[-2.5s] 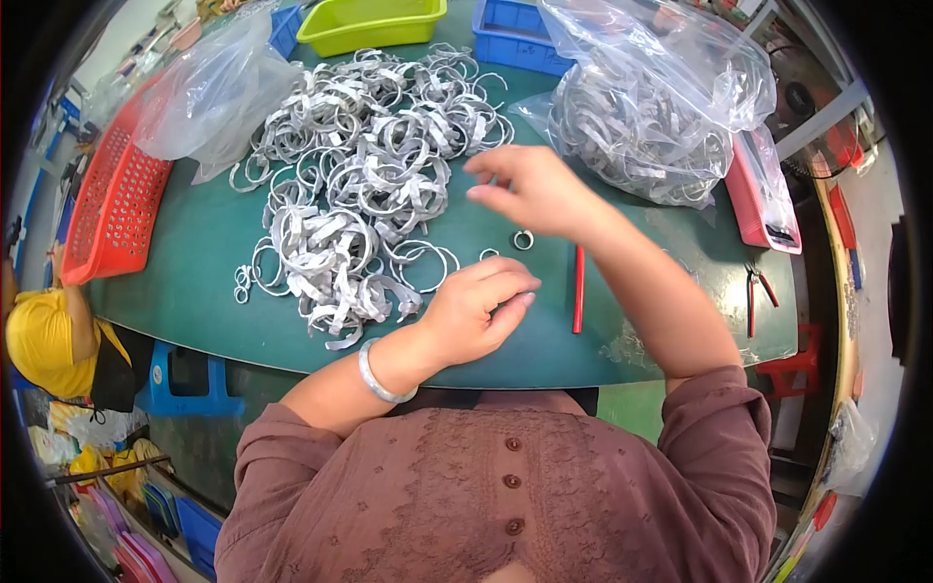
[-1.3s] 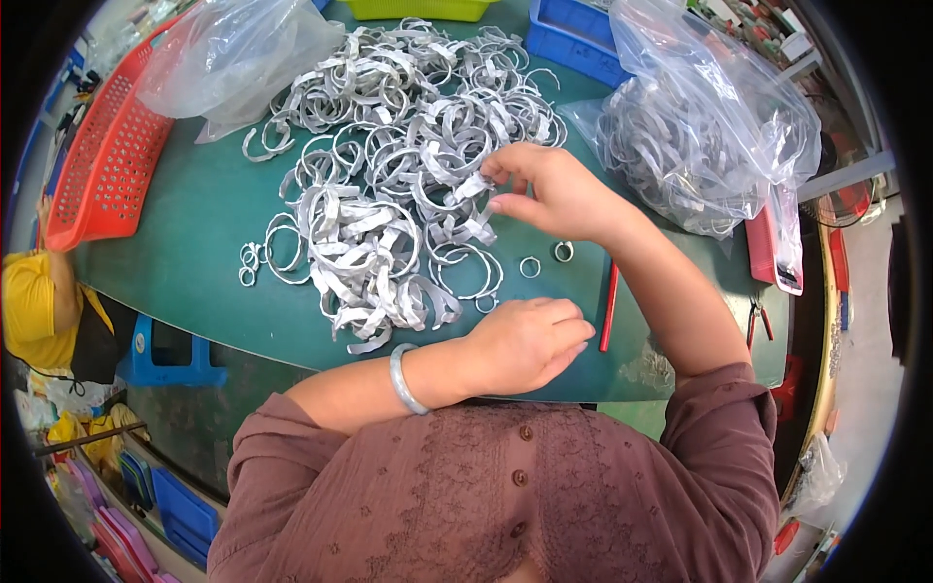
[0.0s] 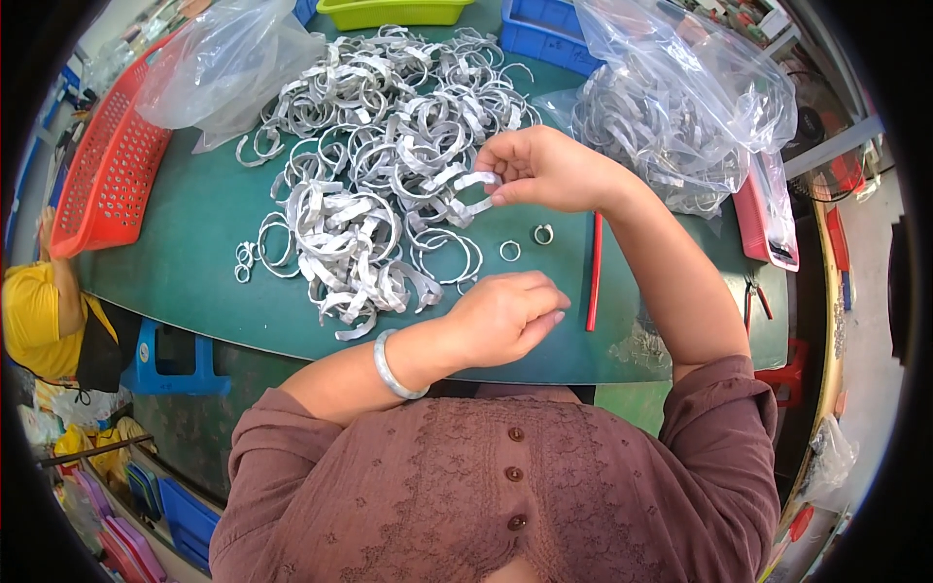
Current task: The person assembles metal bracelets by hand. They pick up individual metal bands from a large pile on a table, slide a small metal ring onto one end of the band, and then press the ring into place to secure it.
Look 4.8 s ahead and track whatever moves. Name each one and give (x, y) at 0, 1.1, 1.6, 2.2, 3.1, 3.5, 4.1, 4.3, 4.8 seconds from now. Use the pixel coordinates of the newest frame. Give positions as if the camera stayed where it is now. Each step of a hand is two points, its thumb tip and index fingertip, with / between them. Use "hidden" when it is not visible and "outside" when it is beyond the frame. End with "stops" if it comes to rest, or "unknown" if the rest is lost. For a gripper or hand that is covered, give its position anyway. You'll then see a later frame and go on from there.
silver open metal bracelet: (475, 194) (550, 221) (547, 222) (543, 229) (544, 235) (538, 241) (543, 233) (542, 234) (556, 226)
left hand: (554, 316)/(561, 308) (508, 227)/(522, 209) (509, 227)/(519, 211) (507, 223)/(520, 216) (509, 232)/(523, 217) (520, 243)/(520, 217) (536, 255)/(534, 224) (538, 256)/(534, 224) (529, 256)/(534, 214)
right hand: (497, 200)/(486, 180) (595, 225)/(574, 208) (591, 226)/(569, 214) (582, 224)/(562, 227) (576, 251)/(569, 234) (570, 264)/(567, 247) (575, 227)/(556, 227) (572, 228)/(555, 228) (589, 229)/(573, 204)

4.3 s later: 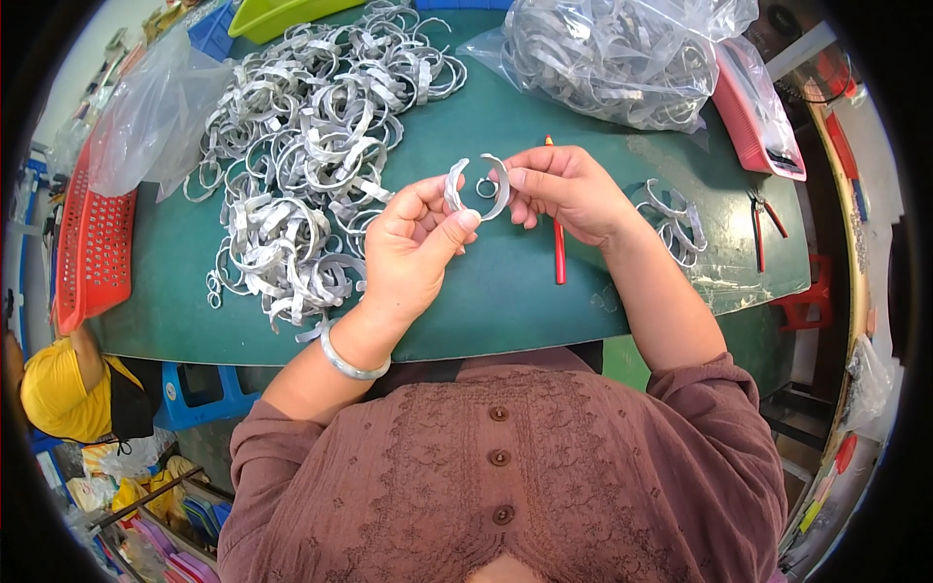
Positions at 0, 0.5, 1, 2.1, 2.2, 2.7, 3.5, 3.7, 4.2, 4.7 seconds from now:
silver open metal bracelet: (477, 188) (488, 176) (487, 178) (500, 180) (522, 125) hidden hidden hidden hidden hidden
left hand: (470, 215)/(463, 181) (463, 217)/(455, 170) (460, 215)/(419, 145) (457, 220)/(417, 150) (460, 223)/(429, 158) (470, 227)/(474, 196) (502, 274)/(511, 258) (501, 271)/(509, 255) (503, 269)/(510, 256) (510, 280)/(515, 264)
right hand: (512, 173)/(496, 178) (528, 170)/(506, 147) (530, 178)/(509, 134) (540, 163)/(526, 120) (567, 111)/(556, 80) outside (381, 168)/(390, 170) (369, 165)/(382, 161) (370, 179)/(378, 155) (381, 152)/(393, 130)

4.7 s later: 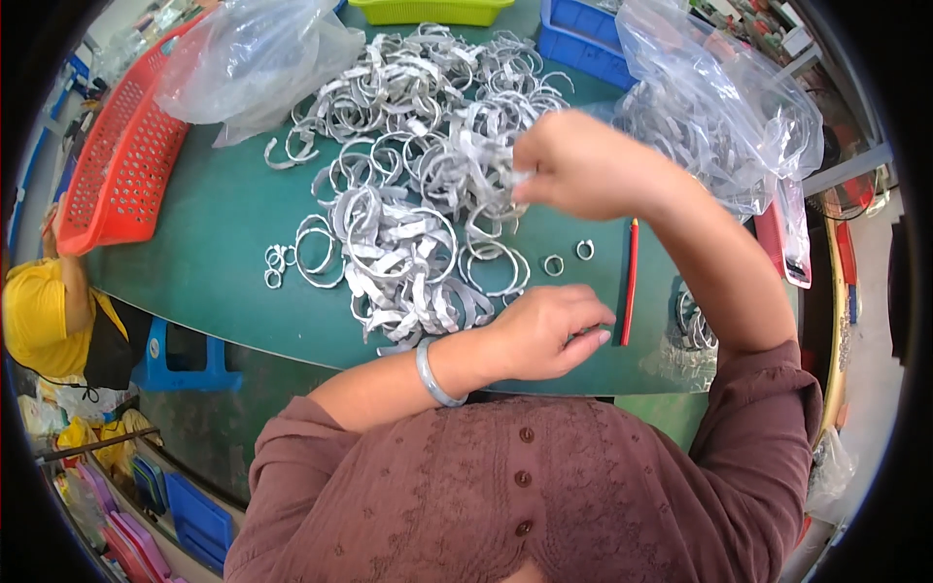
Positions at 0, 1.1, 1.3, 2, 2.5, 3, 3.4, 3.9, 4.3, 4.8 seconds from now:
silver open metal bracelet: (507, 187) (587, 218) (570, 236) (598, 245) (596, 250) (596, 249) (597, 251) (594, 258) (607, 262) (611, 272)
left hand: (600, 334)/(607, 321) (579, 262)/(574, 228) (575, 256)/(579, 236) (560, 244)/(579, 223) (557, 239)/(577, 225) (555, 238)/(575, 226) (563, 249)/(576, 226) (562, 255)/(579, 234) (574, 271)/(593, 238) (578, 281)/(598, 243)
right hand: (524, 192)/(536, 176) (607, 234)/(602, 188) (588, 265)/(601, 215) (646, 246)/(625, 232) (643, 250)/(623, 236) (639, 253)/(621, 239) (636, 265)/(626, 243) (631, 275)/(628, 241) (639, 277)/(636, 256) (640, 286)/(645, 274)

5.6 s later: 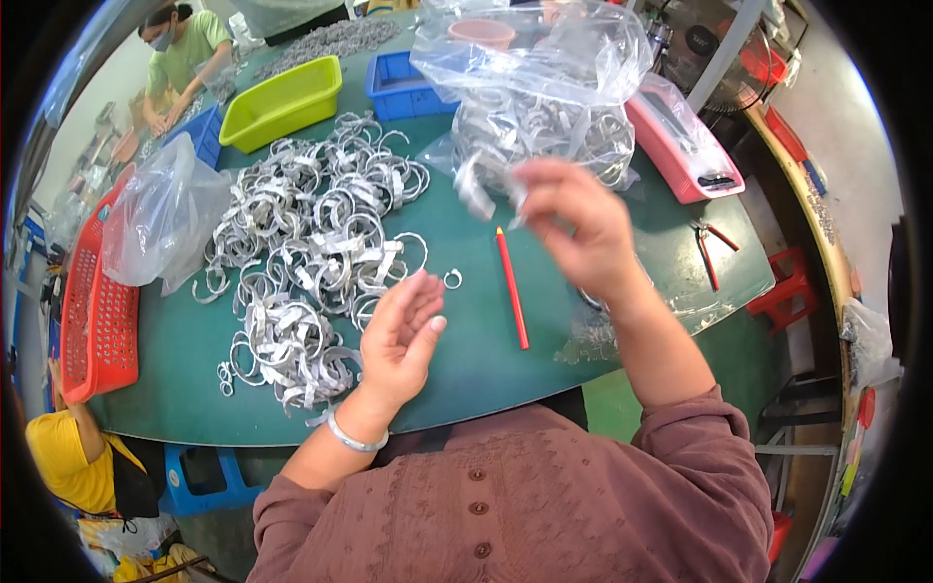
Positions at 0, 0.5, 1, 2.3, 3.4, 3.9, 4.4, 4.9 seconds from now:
silver open metal bracelet: (407, 254) (407, 254) (407, 254) (407, 254) (416, 260) (410, 275) (432, 270) (436, 270)
clear plastic bag of bracelets: (536, 102) (536, 102) (535, 102) (518, 135) stops
left hand: (438, 323)/(420, 272) (462, 339)/(469, 313) (466, 340)/(474, 322) (480, 356)/(487, 338) (479, 358)/(484, 342) (478, 357)/(483, 344) (455, 326)/(454, 332) (438, 310)/(428, 282)
right hand: (535, 217)/(533, 208) (555, 86)/(551, 69) (516, 18)/(510, 0) (513, 81)/(494, 61) (416, 248)/(424, 252) (409, 253)/(411, 248) (431, 251)/(430, 248) (441, 271)/(431, 258)

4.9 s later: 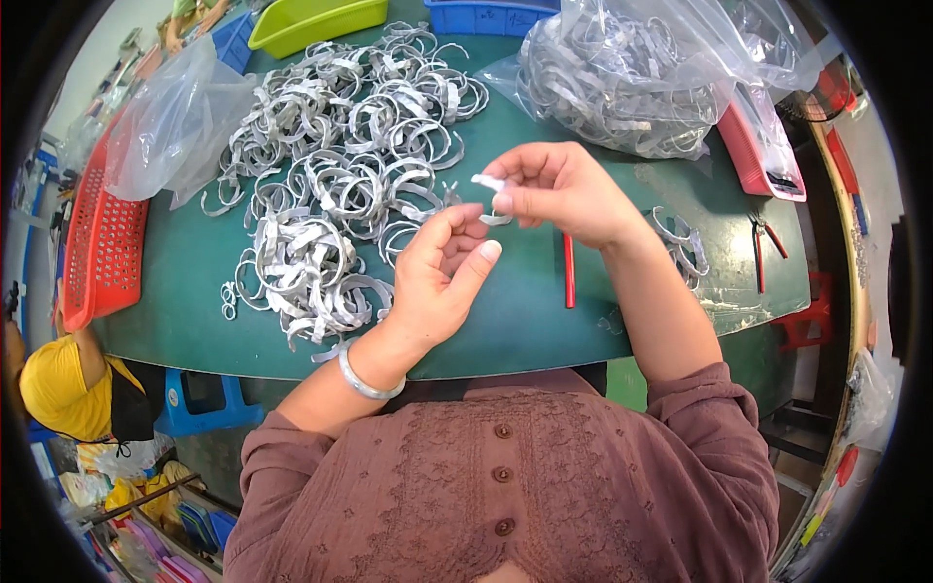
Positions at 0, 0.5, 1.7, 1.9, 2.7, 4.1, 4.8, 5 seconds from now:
left hand: (485, 246)/(478, 212) (450, 219)/(465, 195) (437, 216)/(460, 188) (444, 219)/(460, 188) (466, 234)/(460, 185) (460, 226)/(482, 202) (468, 240)/(419, 165) (469, 243)/(422, 167)
right hand: (498, 202)/(487, 185) (537, 161)/(522, 145) (532, 175)/(514, 175) (532, 175)/(514, 177) (526, 187)/(505, 183) (514, 217)/(502, 194) (539, 196)/(519, 154) (538, 195)/(521, 138)

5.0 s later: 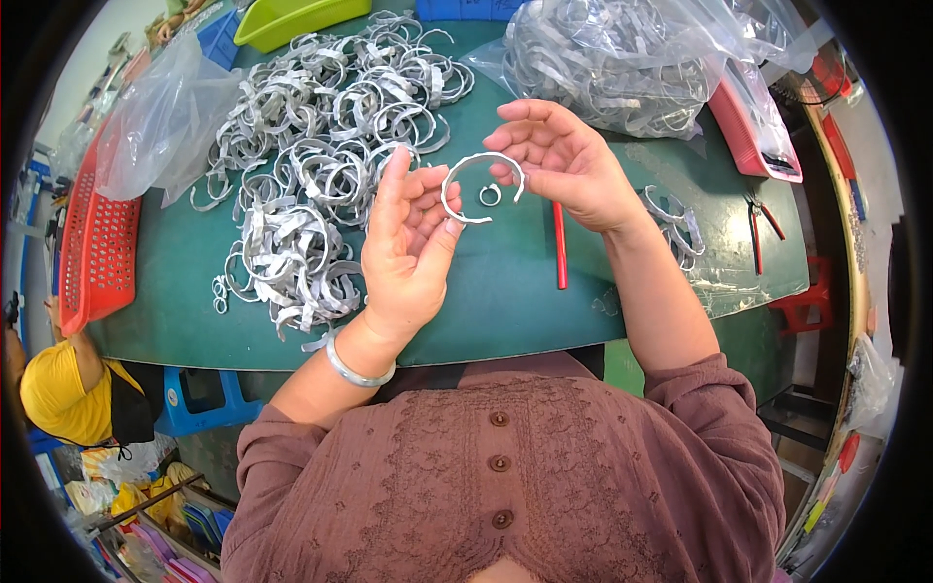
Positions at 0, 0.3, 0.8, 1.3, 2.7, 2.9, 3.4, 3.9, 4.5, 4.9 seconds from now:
silver open metal bracelet: (483, 187) (482, 190) (637, 19) hidden hidden hidden hidden hidden hidden hidden
silver open metal bracelet: hidden hidden hidden hidden (449, 180) (449, 184) (467, 184) stops
left hand: (454, 226)/(403, 150) (454, 226)/(403, 153) (461, 237)/(438, 174) (487, 258)/(501, 231) (454, 214)/(456, 192) (450, 214)/(458, 192) (433, 201)/(452, 178) (419, 195)/(450, 174) (428, 201)/(444, 171) (440, 214)/(440, 170)
right hand: (523, 174)/(504, 118) (530, 183)/(507, 168) (672, 38)/(665, 27) outside (461, 203)/(478, 195) (465, 226)/(462, 207) (515, 149)/(501, 137) (516, 155)/(497, 153) (517, 164)/(496, 157) (518, 163)/(496, 150)

